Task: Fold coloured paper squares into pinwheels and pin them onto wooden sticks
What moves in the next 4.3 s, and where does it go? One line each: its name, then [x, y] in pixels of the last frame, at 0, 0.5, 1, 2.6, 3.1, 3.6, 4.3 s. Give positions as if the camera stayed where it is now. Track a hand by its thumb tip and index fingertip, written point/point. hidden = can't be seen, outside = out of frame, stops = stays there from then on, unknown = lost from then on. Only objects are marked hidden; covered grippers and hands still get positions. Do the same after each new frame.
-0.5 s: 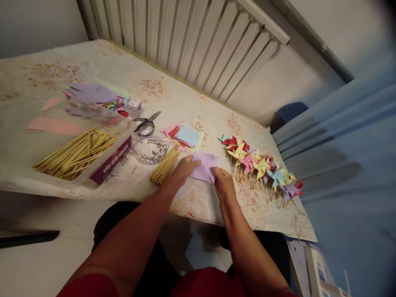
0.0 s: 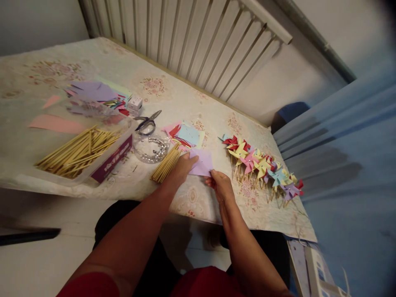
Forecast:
purple paper square: [200, 163] [202, 163] [202, 164] [206, 170] [207, 171] [212, 170] [218, 168]
left hand: [199, 158]/[199, 157] [202, 159]/[200, 158] [202, 164]/[200, 159] [205, 170]/[203, 163] unknown
right hand: [211, 169]/[209, 175] [210, 173]/[209, 178] [209, 173]/[209, 179] [207, 173]/[206, 171] [207, 174]/[208, 171] [212, 170]/[214, 167] [215, 169]/[218, 167]

